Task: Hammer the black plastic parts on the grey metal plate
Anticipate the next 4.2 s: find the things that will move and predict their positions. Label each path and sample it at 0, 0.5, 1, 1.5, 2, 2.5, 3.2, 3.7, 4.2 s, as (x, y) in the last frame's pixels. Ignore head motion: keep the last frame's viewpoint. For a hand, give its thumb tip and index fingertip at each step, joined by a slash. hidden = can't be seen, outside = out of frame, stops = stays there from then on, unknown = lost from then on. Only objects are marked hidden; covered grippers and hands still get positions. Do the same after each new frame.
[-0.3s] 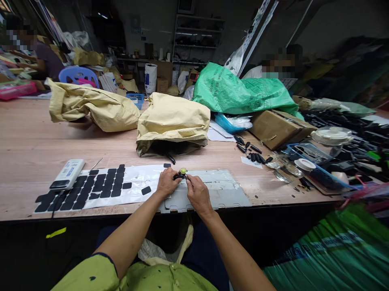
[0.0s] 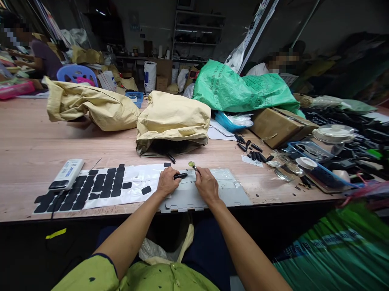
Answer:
hammer with yellow head and black handle: (204, 183) (216, 186) (215, 185) (216, 185) (215, 185) (216, 186) (201, 187) (210, 185) (216, 186)
black plastic part: (172, 158) (172, 158) (172, 158) (174, 159) (184, 177) (181, 175) stops
left hand: (180, 178)/(181, 176) (179, 173)/(181, 177) (183, 226)/(185, 223) (168, 160)/(175, 158) (180, 178)/(182, 174) (179, 177)/(180, 174) (180, 179)/(180, 175) (180, 178)/(180, 175) (180, 174)/(181, 174)
right hand: (198, 174)/(195, 169) (204, 173)/(202, 168) (203, 172)/(202, 168) (203, 172)/(202, 168) (203, 172)/(202, 168) (204, 174)/(204, 174) (194, 178)/(191, 178) (200, 173)/(199, 173) (204, 174)/(204, 173)

